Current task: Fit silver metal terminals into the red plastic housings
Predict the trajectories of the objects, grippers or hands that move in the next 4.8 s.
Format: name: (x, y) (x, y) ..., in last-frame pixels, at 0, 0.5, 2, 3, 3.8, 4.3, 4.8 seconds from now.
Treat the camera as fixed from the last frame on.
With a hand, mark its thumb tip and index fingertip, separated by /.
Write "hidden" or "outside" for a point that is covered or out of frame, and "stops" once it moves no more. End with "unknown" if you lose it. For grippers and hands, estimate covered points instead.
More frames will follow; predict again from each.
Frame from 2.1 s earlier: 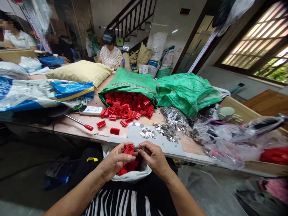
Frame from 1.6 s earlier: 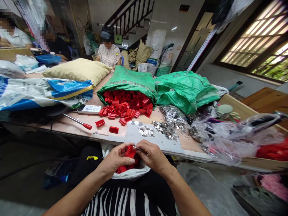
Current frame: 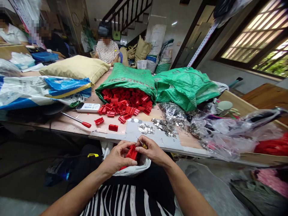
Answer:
red plastic housing: (132, 153) (134, 147) (131, 137) (132, 138) (127, 143) (126, 140) (126, 139)
small yellow-handled screwdriver: (142, 143) (143, 144) (136, 140) (142, 140) hidden hidden hidden
left hand: (137, 164)/(138, 144) (136, 151)/(138, 143) (130, 141)/(136, 134) (131, 135)/(131, 134) (129, 143)/(127, 137) (127, 143)/(124, 136) (126, 141)/(125, 132)
right hand: (136, 148)/(139, 147) (138, 145)/(141, 146) (136, 142)/(133, 141) (139, 141)/(138, 134) (142, 142)/(141, 138) (152, 127)/(151, 127) (151, 125)/(151, 126)

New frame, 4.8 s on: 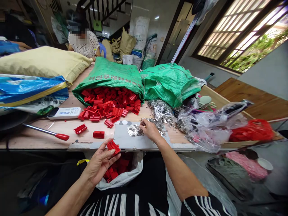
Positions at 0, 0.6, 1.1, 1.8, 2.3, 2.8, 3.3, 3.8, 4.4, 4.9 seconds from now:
red plastic housing: (113, 147) (118, 143) (120, 146) (119, 142) (119, 142) (117, 144) (119, 149) (118, 151) (119, 153) hidden
left hand: (114, 151)/(112, 139) (119, 143)/(118, 132) (122, 149)/(122, 136) (121, 147)/(124, 138) (120, 147)/(124, 139) (121, 148)/(122, 141) (116, 145)/(117, 145) (116, 145)/(119, 145) (118, 148)/(117, 150) (109, 145)/(110, 139)
right hand: (141, 126)/(140, 127) (126, 146)/(123, 149) (127, 149)/(128, 145) (128, 147)/(125, 146) (127, 146)/(124, 147) (128, 146)/(124, 145) (125, 154)/(119, 144) (126, 154)/(119, 146) (126, 149)/(119, 150) (127, 149)/(121, 149)

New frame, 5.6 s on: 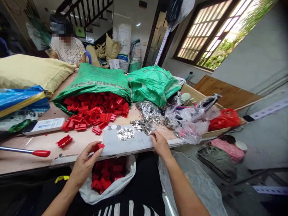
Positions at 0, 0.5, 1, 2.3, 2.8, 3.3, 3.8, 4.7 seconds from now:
red plastic housing: (99, 147) (109, 167) (110, 169) (112, 171) stops
small yellow-handled screwdriver: (153, 134) (148, 132) (145, 132) (146, 129) (148, 129) (152, 135) (150, 133) (150, 133)
left hand: (102, 150)/(102, 143) (111, 157)/(115, 156) (115, 163)/(117, 158) (117, 165)/(118, 160) stops
right hand: (151, 136)/(150, 135) (147, 133)/(146, 133) (144, 134)/(142, 133) (145, 132)/(144, 131) (147, 131)/(145, 130) (151, 136)/(148, 134) (148, 135)/(146, 131) (150, 135)/(147, 133)

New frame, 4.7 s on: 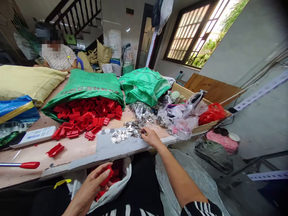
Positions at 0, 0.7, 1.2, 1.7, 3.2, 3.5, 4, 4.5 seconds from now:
red plastic housing: (106, 176) (107, 176) (107, 176) (115, 145) hidden hidden hidden hidden
small yellow-handled screwdriver: (144, 133) (142, 133) (142, 132) (136, 134) (136, 134) (137, 134) stops
left hand: (111, 168)/(112, 163) (111, 169)/(112, 164) (111, 169)/(112, 165) (124, 144)/(122, 142) (127, 140)/(128, 141) (131, 136)/(130, 135) (129, 135)/(131, 134) (131, 135)/(133, 135)
right hand: (144, 135)/(141, 133) (142, 136)/(138, 134) (141, 134)/(139, 134) (131, 137)/(131, 137) (136, 135)/(134, 135) (137, 134)/(135, 134) (136, 135)/(132, 131) (135, 133)/(134, 135)

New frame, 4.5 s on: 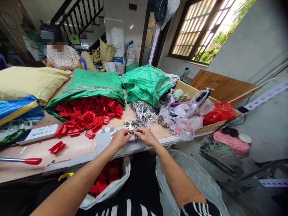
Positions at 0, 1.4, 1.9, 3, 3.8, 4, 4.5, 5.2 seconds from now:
red plastic housing: hidden hidden hidden (112, 163) (111, 162) (108, 162) (103, 163) (104, 167)
small yellow-handled screwdriver: (138, 131) (139, 130) hidden (151, 136) (151, 137) (149, 135) (119, 152) (112, 158)
silver metal terminal: hidden hidden hidden hidden hidden (143, 137) (109, 154) (106, 158)
left hand: (131, 134)/(132, 134) (129, 132)/(130, 135) (129, 136)/(131, 138) (117, 162)/(117, 151) (114, 166)/(113, 153) (112, 167)/(107, 153) (100, 157)/(106, 152) (102, 158)/(107, 160)
right hand: (135, 132)/(134, 135) (135, 130)/(135, 133) (143, 139)/(143, 139) (149, 138)/(146, 136) (148, 138)/(148, 138) (143, 138)/(143, 138) (114, 154)/(112, 154) (109, 160)/(105, 162)

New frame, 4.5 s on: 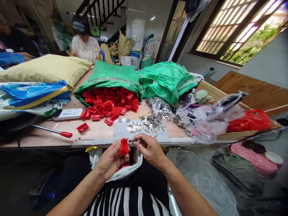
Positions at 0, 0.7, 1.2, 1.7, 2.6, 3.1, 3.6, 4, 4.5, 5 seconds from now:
red plastic housing: (124, 148) (124, 151) (125, 150) (125, 152) (127, 150) (125, 150) (125, 152) (124, 154) (118, 144) (116, 145)
small yellow-handled screwdriver: (139, 141) (132, 145) (135, 141) (136, 140) (137, 141) (136, 142) (135, 145) (134, 146) (130, 136) (141, 129)
left hand: (122, 142)/(126, 140) (122, 144)/(127, 146) (124, 145)/(127, 143) (124, 145)/(127, 144) (126, 144)/(129, 143) (126, 152)/(128, 143) (127, 155)/(129, 148) (125, 157)/(127, 150) (119, 149)/(118, 142) (117, 147)/(117, 141)
right hand: (134, 142)/(132, 142) (129, 146)/(125, 147) (130, 144)/(130, 144) (130, 145)/(131, 145) (130, 145)/(134, 144) (129, 147)/(135, 144) (129, 150)/(132, 148) (128, 153)/(131, 149) (127, 138)/(128, 138) (139, 131)/(137, 132)

